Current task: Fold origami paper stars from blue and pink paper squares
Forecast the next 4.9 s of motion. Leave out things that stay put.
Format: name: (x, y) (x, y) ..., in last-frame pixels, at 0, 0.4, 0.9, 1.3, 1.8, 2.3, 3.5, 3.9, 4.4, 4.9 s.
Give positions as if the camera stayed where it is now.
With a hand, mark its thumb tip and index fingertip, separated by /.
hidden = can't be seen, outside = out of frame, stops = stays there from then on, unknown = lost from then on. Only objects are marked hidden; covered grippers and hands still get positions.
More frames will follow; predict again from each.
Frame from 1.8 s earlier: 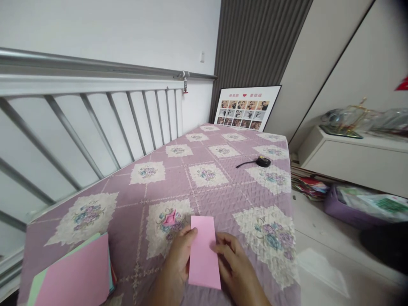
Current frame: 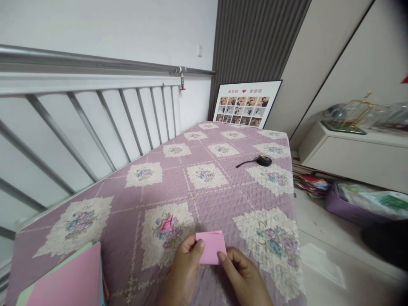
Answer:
pink rectangular folded paper: (211, 247) (212, 249) (212, 249) (211, 249) (211, 245) (213, 264) (232, 243) (231, 241) (231, 241) (225, 237)
left hand: (206, 239)/(211, 237) (206, 238)/(211, 239) (206, 238)/(211, 239) (206, 237)/(210, 239) (191, 230)/(206, 233) (203, 237)/(206, 241) (214, 256)/(213, 262) (214, 254)/(212, 260) (214, 255)/(212, 261) (210, 246)/(207, 256)
right hand: (219, 253)/(228, 271) (220, 251)/(229, 270) (220, 251)/(229, 271) (219, 251)/(228, 271) (220, 249)/(219, 258) (230, 246)/(225, 245) (235, 242)/(230, 241) (225, 249)/(219, 245) (224, 248)/(219, 246) (219, 251)/(217, 258)

